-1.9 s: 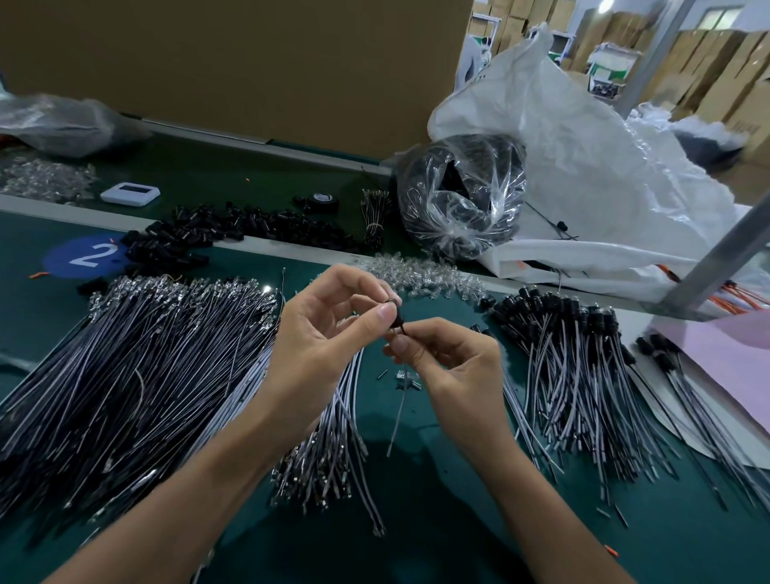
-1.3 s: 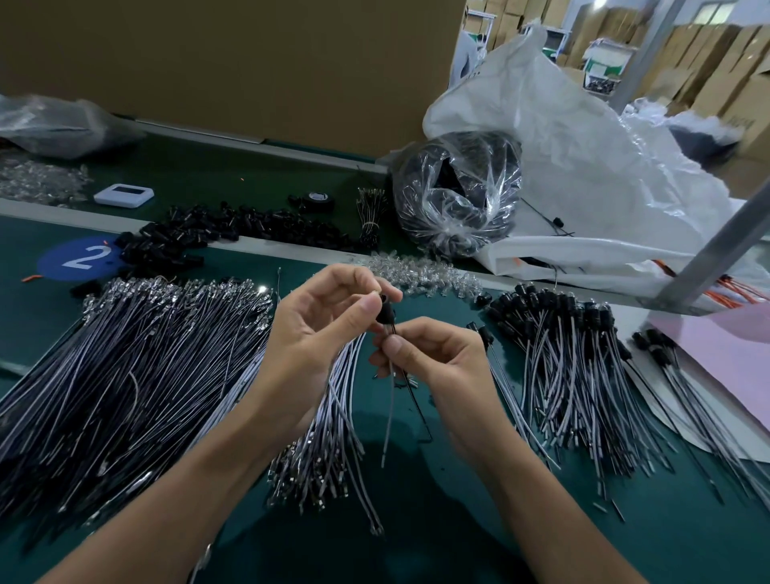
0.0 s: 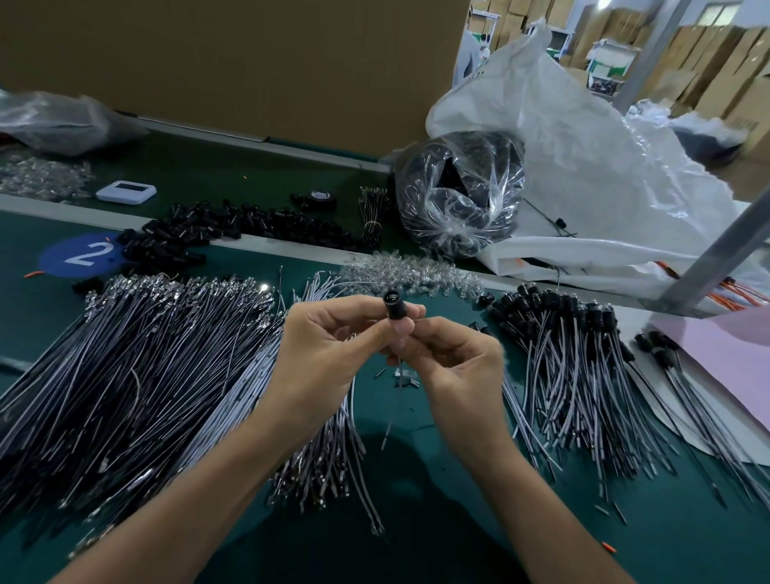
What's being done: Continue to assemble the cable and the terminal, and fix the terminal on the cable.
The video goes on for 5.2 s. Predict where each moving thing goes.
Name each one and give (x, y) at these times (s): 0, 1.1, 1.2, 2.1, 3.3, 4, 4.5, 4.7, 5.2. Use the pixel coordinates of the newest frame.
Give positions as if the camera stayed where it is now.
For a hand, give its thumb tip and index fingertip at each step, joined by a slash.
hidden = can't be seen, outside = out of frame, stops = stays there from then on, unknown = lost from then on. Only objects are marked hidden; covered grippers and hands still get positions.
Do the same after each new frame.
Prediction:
black socket with two wire leads: (395, 306) (347, 272) (355, 281) (394, 320) (412, 342) (408, 333) (411, 341) stops
small clear bulb: (403, 373) (403, 373) (403, 373) (410, 311) (430, 338) (422, 330) (424, 336) stops
left hand: (411, 323)/(418, 305) (366, 293)/(373, 284) (372, 302)/(376, 293) (393, 333)/(402, 319) (402, 351)/(418, 326) (410, 343)/(419, 329) (410, 352)/(425, 331) (410, 355)/(428, 334) (409, 350)/(427, 319)
right hand: (389, 333)/(386, 332) (411, 322)/(405, 334) (398, 354)/(392, 350) (422, 313)/(404, 303) (431, 337)/(422, 329) (423, 326)/(421, 325) (422, 333)/(421, 331) (421, 333)/(421, 335) (419, 334)/(418, 337)

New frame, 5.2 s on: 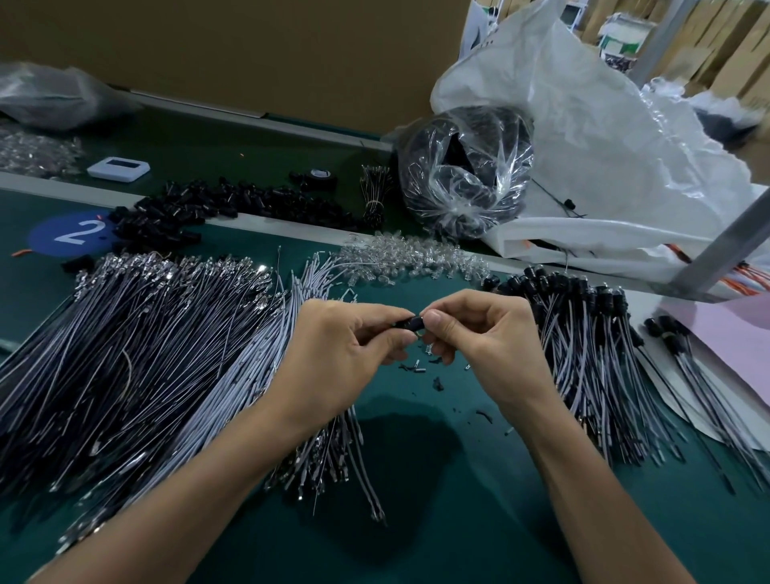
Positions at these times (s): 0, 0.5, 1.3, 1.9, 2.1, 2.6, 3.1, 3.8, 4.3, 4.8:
black socket with two wire leads: (411, 324) (373, 273) (401, 287) (416, 296) (398, 282) stops
small clear bulb: (425, 320) (405, 334) (389, 349) stops
left hand: (412, 333)/(431, 300) (376, 280)/(384, 282) (409, 303)/(430, 289) (422, 304)/(439, 288) (406, 294)/(423, 271) stops
right hand: (422, 316)/(421, 319) (406, 330)/(405, 326) (397, 315)/(390, 335) (396, 320)/(387, 317) (406, 307)/(401, 298) (407, 311)/(403, 304) (404, 312)/(403, 311) (398, 312)/(394, 317) (401, 309)/(397, 309) (402, 313)/(389, 310)

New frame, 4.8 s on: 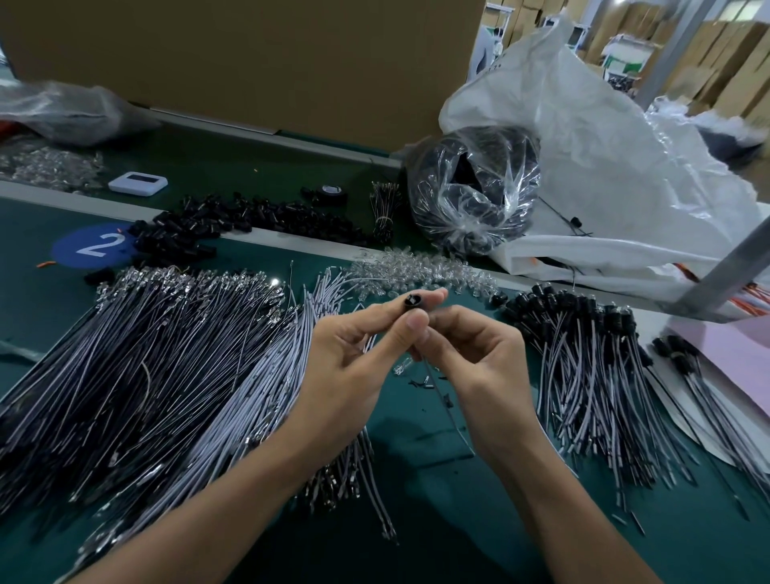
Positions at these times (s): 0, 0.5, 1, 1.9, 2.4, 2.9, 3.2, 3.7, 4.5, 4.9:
black socket with two wire leads: (413, 302) (410, 298) (417, 299) (409, 299) (400, 295) (406, 303) (400, 320) stops
left hand: (419, 313)/(436, 293) (416, 305)/(441, 287) (420, 305)/(446, 293) (416, 311)/(435, 291) (406, 300)/(427, 287) (425, 304)/(423, 271) (404, 303)/(398, 288) (408, 301)/(396, 294) (395, 293)/(396, 283) (399, 296)/(393, 285)
right hand: (416, 331)/(403, 328) (414, 331)/(401, 330) (418, 331)/(405, 330) (414, 324)/(405, 327) (413, 335)/(403, 320) (403, 332)/(391, 331) (395, 337)/(388, 336) (391, 342)/(378, 351) (395, 337)/(387, 342) (394, 338)/(382, 339)

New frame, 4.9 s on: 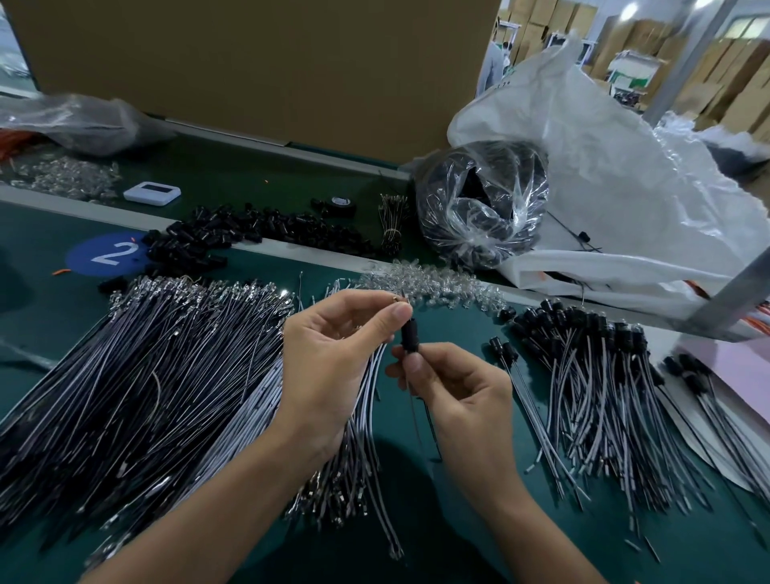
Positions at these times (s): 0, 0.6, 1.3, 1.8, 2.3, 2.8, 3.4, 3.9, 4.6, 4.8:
black socket with two wire leads: (409, 334) (421, 331) (409, 340) (409, 340) (412, 336) (409, 341) (419, 346) (428, 331) stops
left hand: (411, 313)/(405, 302) (415, 315)/(408, 303) (416, 317)/(420, 302) (415, 318)/(421, 304) (414, 322)/(417, 298) (414, 321)/(419, 307) (427, 334)/(429, 323) (447, 355)/(450, 325) stops
right hand: (405, 355)/(393, 356) (416, 350)/(410, 336) (403, 360)/(386, 354) (400, 361)/(388, 353) (411, 356)/(398, 348) (403, 358)/(397, 351) (412, 354)/(401, 351) (421, 350)/(412, 341) stops

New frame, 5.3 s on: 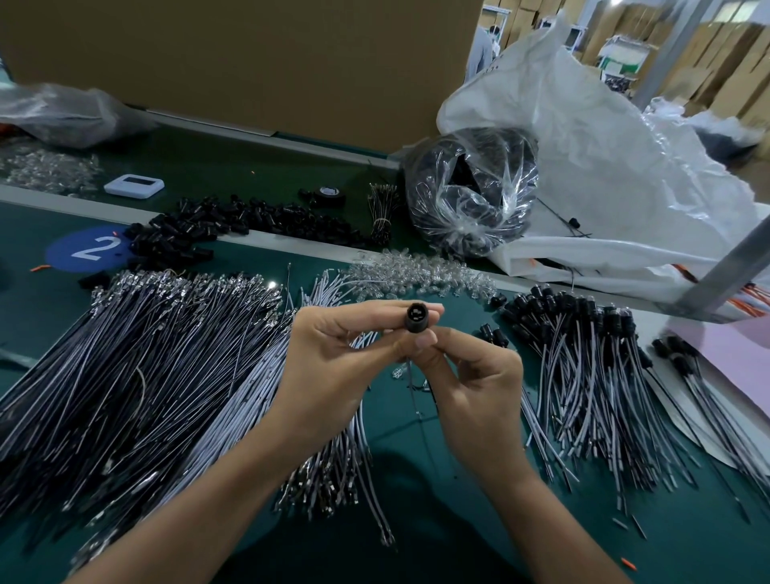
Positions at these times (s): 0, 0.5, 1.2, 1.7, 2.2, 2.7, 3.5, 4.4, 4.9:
black socket with two wire leads: (416, 318) (416, 325) (416, 324) (414, 321) (365, 279) (379, 296) (410, 329) (417, 338) (420, 345)
small clear bulb: (399, 371) (399, 371) (399, 371) (399, 371) (399, 371) (399, 371) (428, 325) (431, 334) (435, 343)
left hand: (428, 340)/(431, 306) (431, 340)/(435, 305) (437, 347)/(433, 308) (427, 340)/(429, 306) (388, 302)/(389, 290) (388, 314)/(381, 296) (411, 344)/(420, 315) (415, 353)/(418, 328) (417, 360)/(421, 334)
right hand: (409, 337)/(395, 331) (410, 339)/(398, 341) (402, 341)/(395, 348) (402, 341)/(393, 341) (464, 296)/(442, 300) (414, 359)/(400, 342) (436, 326)/(424, 314) (437, 334)/(427, 331) (441, 338)/(431, 338)

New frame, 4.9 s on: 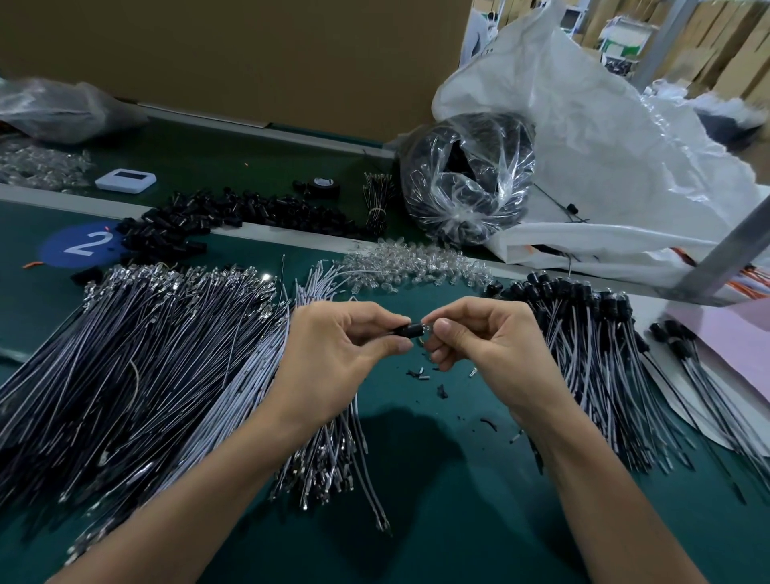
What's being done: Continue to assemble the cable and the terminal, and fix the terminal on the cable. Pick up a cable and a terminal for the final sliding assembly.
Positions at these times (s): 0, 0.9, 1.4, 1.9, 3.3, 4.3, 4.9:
black socket with two wire leads: (409, 331) (418, 331) (452, 306) (708, 286) (683, 305) stops
small clear bulb: (427, 330) (433, 330) (475, 300) hidden hidden hidden hidden
light grey wire with metal terminal: hidden hidden hidden (346, 271) (421, 334) (370, 320) (374, 295)
black wire with metal terminal: hidden hidden hidden hidden hidden (254, 282) (358, 298)
left hand: (410, 347)/(414, 321) (418, 351)/(418, 323) (452, 334)/(447, 297) (337, 260)/(336, 255) (298, 327)/(301, 337) (251, 296)/(270, 270) (356, 328)/(360, 274)
right hand: (434, 325)/(424, 325) (430, 328)/(420, 323) (475, 296)/(463, 295) (714, 260)/(690, 262) (415, 301)/(409, 310) (365, 295)/(358, 300) (382, 258)/(373, 261)

